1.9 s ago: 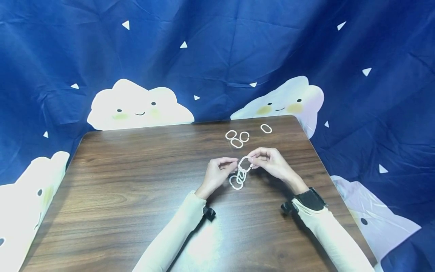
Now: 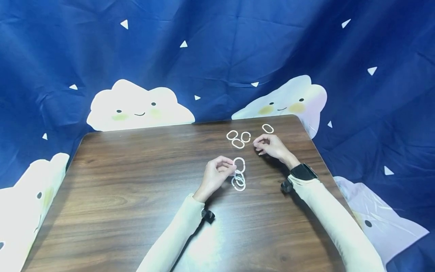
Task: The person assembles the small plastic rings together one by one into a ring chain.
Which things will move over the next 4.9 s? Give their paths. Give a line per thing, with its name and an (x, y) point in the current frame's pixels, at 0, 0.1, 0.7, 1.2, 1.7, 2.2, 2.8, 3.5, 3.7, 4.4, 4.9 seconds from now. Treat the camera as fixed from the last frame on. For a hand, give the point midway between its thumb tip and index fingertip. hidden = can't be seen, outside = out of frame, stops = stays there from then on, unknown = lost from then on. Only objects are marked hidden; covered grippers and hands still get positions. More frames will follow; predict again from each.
white plastic ring: (268, 128) (268, 128) (268, 128) (268, 128) (268, 131) (268, 137) (271, 149) (268, 150) (264, 151) (256, 153) (252, 157)
right hand: (259, 143) (260, 142) (272, 132) (273, 126) (271, 130) (269, 136) (272, 144) (270, 143) (269, 145) (264, 148) (259, 152)

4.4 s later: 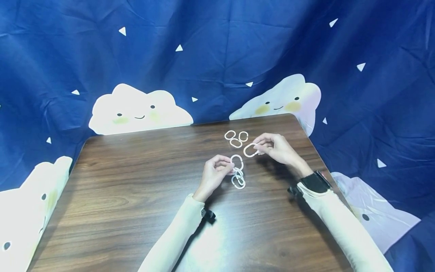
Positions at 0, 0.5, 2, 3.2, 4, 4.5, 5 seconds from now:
white plastic ring: (251, 150) (246, 154) (242, 159) (240, 156) (239, 161) (239, 161) (236, 158)
right hand: (260, 146) (254, 150) (246, 156) (248, 150) (244, 154) (243, 154) (246, 143)

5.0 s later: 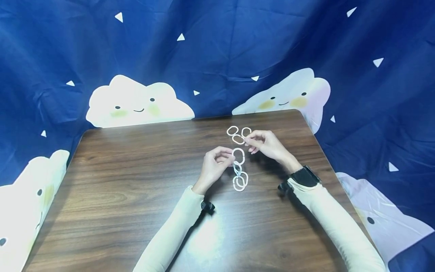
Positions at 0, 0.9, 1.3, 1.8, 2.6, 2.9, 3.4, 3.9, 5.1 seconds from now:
white plastic ring: (246, 132) (246, 132) (246, 132) (246, 132) (250, 133) (252, 135) (252, 140) (252, 142) (248, 144)
right hand: (250, 141) (255, 129) (253, 131) (251, 132) (253, 134) (255, 135) (260, 134) (260, 137) (257, 140)

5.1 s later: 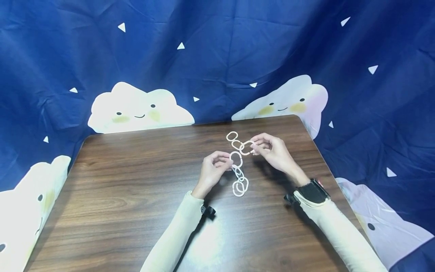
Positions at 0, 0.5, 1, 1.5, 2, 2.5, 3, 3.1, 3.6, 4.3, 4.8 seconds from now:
white plastic ring: (247, 148) (240, 154) (239, 156) (235, 158) (236, 156) (240, 153) (240, 153) (239, 153) (238, 153) (236, 154) (234, 155)
left hand: (236, 160) (236, 160) (237, 161) (237, 161) (237, 161) (237, 161) (236, 158) (235, 155) (237, 149) (237, 152) (235, 153)
right hand: (256, 144) (250, 150) (247, 152) (244, 155) (245, 152) (249, 148) (247, 148) (247, 148) (245, 146) (242, 143) (245, 136)

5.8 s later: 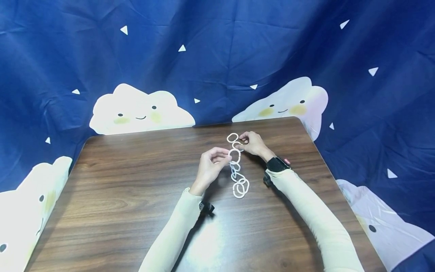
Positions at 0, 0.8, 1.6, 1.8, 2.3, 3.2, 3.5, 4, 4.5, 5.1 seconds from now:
white plastic ring: (239, 146) (239, 148) (248, 151) (249, 149) (246, 148) (243, 148) (240, 152) stops
right hand: (243, 142) (243, 146) (251, 146) (253, 144) (254, 143) (253, 145) (250, 148) stops

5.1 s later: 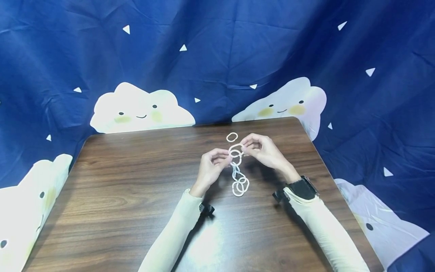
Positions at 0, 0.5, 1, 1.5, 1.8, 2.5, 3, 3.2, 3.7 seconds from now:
white plastic ring chain: (238, 175) (237, 175) (236, 174) (234, 173) (233, 173) (231, 173) stops
white plastic ring: (235, 158) (234, 159) (232, 162) (231, 161) (231, 162) (227, 158) (222, 156) stops
white plastic ring: (237, 150) (239, 148) (237, 151) (234, 151) (232, 152) (225, 149) (219, 148) stops
left hand: (236, 157) (235, 156) (233, 155) (232, 147) (233, 148) (226, 148) (221, 148) stops
right hand: (247, 147) (249, 143) (245, 145) (238, 145) (236, 146) (240, 143) (247, 142) (247, 141) (242, 137)

